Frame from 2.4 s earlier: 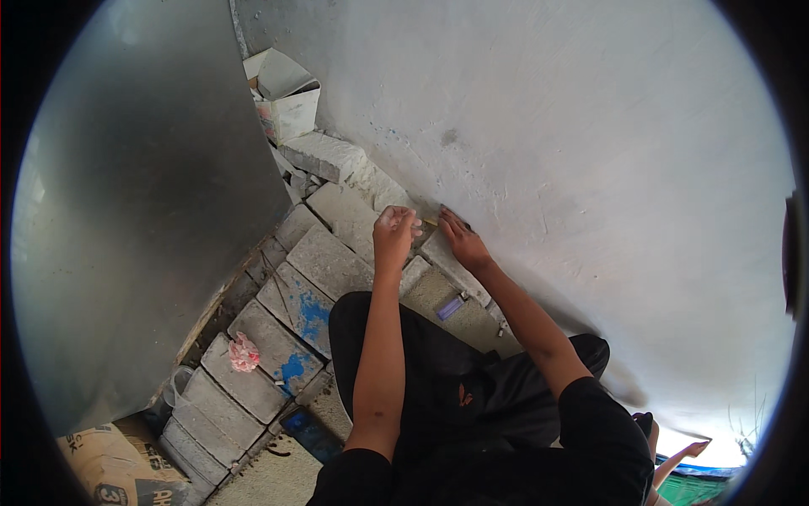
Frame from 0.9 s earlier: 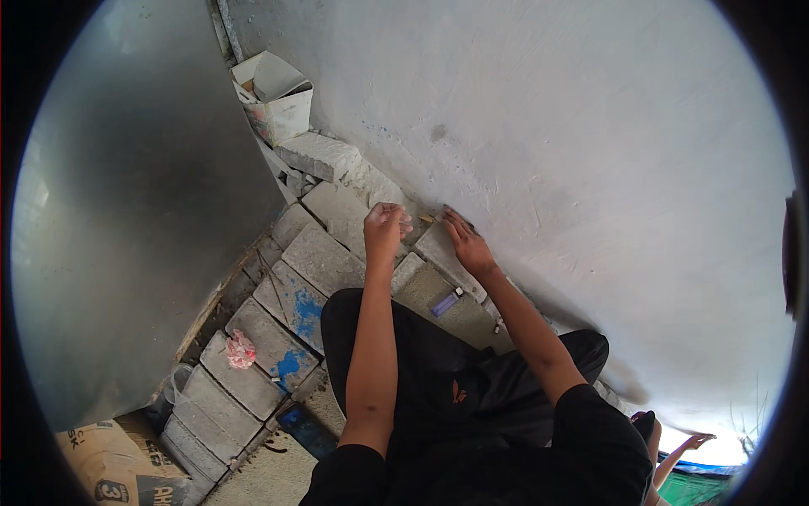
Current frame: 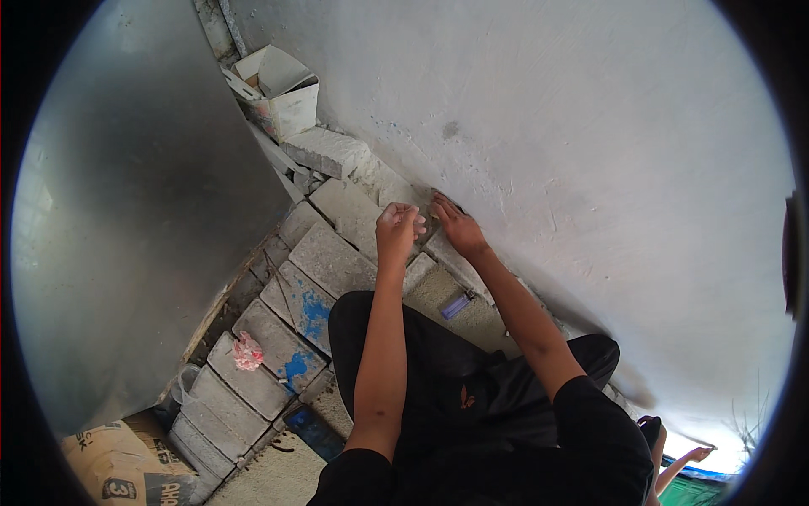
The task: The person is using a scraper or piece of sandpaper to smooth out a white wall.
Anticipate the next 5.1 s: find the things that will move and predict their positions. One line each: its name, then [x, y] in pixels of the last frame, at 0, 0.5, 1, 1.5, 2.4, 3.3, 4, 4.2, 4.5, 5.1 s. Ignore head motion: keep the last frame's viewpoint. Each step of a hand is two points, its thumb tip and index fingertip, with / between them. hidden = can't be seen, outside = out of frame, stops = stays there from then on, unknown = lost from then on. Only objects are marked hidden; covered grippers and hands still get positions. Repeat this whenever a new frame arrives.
folded piece of sandpaper: [442, 199] [478, 222] [444, 194] [458, 209] [443, 197] [472, 221] [489, 233] [490, 233] [479, 226] [473, 216]
left hand: [414, 207]/[415, 209] [411, 208]/[412, 210] [419, 206]/[419, 209] [405, 207]/[406, 209] [412, 205]/[415, 207] [409, 205]/[411, 207] [400, 203]/[402, 204] [403, 204]/[405, 205] [404, 201]/[406, 204] [395, 203]/[398, 205]
right hand: [445, 220]/[436, 202] [482, 243]/[472, 229] [445, 216]/[435, 199] [464, 233]/[449, 214] [448, 217]/[437, 202] [478, 244]/[464, 226] [491, 254]/[482, 237] [495, 257]/[480, 237] [485, 248]/[470, 228] [477, 236]/[465, 215]

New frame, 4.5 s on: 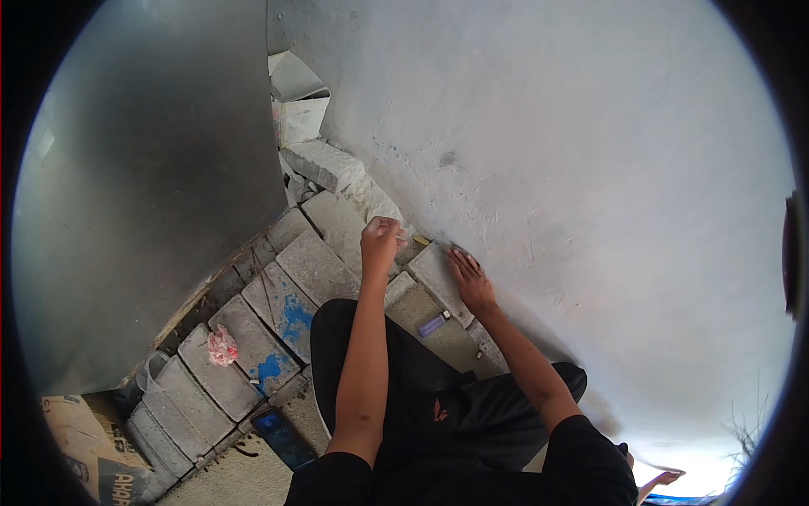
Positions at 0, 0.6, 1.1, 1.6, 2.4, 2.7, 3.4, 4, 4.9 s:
folded piece of sandpaper: [460, 254] [456, 243] [480, 266] [434, 226] [456, 250] [445, 235] [460, 250] [473, 254] [454, 320]
left hand: [396, 220]/[397, 224] [387, 221]/[389, 224] [391, 221]/[393, 224] [392, 222]/[395, 225] [390, 223]/[392, 227] [388, 221]/[390, 225] [393, 222]/[394, 227] [391, 220]/[392, 224] [461, 335]/[460, 317]
right hand: [463, 275]/[451, 255] [458, 262]/[448, 242] [481, 287]/[472, 265] [435, 244]/[427, 226] [460, 270]/[448, 249] [444, 253]/[436, 232] [461, 271]/[450, 250] [472, 271]/[463, 253] [461, 329]/[458, 317]

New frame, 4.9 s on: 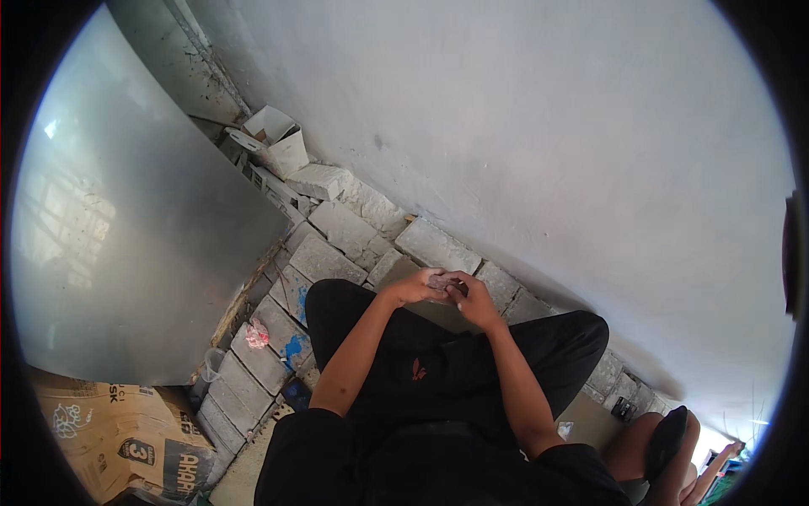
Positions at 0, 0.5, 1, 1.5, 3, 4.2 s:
folded piece of sandpaper: [441, 282] [443, 304] [438, 281] [444, 281] [453, 275] [437, 279]
left hand: [449, 295]/[453, 280] [440, 280]/[436, 283] [422, 256]/[419, 267] [442, 278]/[433, 269] [457, 271]/[446, 255] [454, 274]/[443, 263]
right hand: [448, 289]/[444, 278] [446, 293]/[450, 280] [443, 286]/[444, 282] [457, 280]/[465, 279] [465, 282]/[471, 267] [496, 326]/[502, 314]

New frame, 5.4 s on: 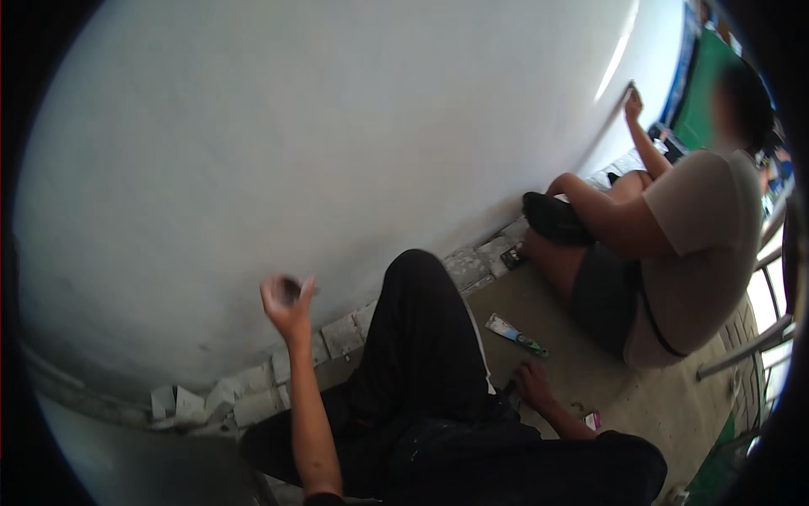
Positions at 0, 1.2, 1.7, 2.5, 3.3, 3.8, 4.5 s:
folded piece of sandpaper: [289, 291] [432, 171] hidden hidden [760, 133] [732, 99] [739, 92]
left hand: [311, 277]/[288, 276] [484, 198]/[444, 172] unknown
right hand: [516, 380]/[517, 369] [480, 370]/[470, 376] outside unknown

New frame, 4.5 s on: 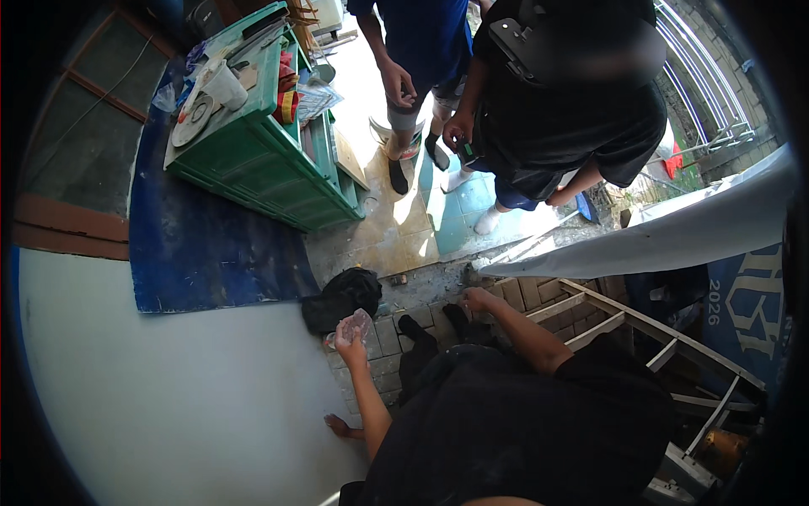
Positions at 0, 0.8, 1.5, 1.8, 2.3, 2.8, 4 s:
folded piece of sandpaper: [353, 328] [412, 382] [425, 441] [433, 463] [465, 482] [507, 503] outside
left hand: [358, 327]/[351, 317] [413, 382]/[406, 375] [425, 445]/[416, 442] [435, 470]/[425, 468] [470, 483]/[469, 488] [512, 505]/outside outside
right hand: [462, 302]/[465, 300] [435, 321]/[432, 322] [433, 435]/[425, 422] [438, 455]/[430, 449] [454, 483]/[451, 487] [504, 503]/[496, 503] outside

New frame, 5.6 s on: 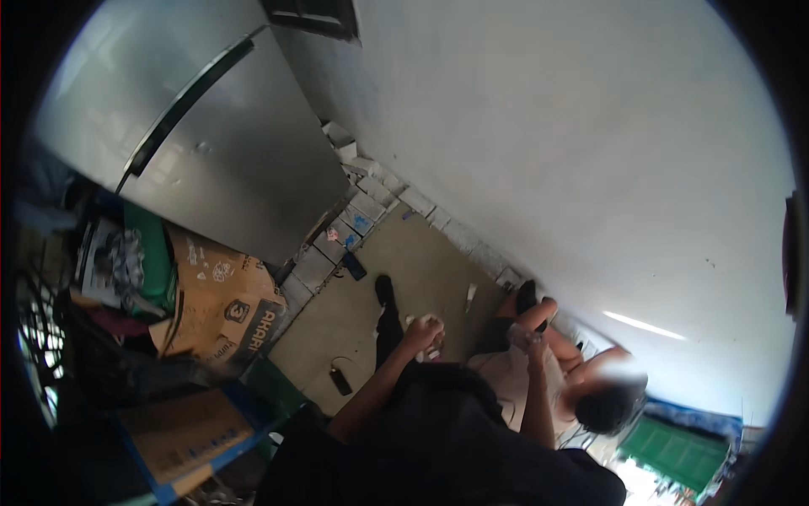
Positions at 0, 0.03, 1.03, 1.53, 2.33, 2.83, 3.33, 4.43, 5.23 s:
folded piece of sandpaper: [523, 336] [516, 328] [450, 211] [404, 176] [397, 171] [421, 183] [429, 203] [445, 202] [443, 201]
left hand: [446, 323]/[444, 326] [438, 313]/[436, 316] [342, 186]/[342, 191] [371, 166]/[371, 167] [386, 188]/[385, 189] [392, 196]/[391, 189] [426, 207]/[425, 203] [418, 217]/[417, 216] [417, 220]/[416, 217]
right hand: [529, 335]/[532, 332] [523, 330]/[528, 327] [458, 197]/[460, 191] [408, 176]/[406, 172] [403, 174]/[400, 170] [427, 184]/[425, 182] [433, 206]/[434, 203] [441, 207]/[441, 204] [440, 208]/[440, 205]

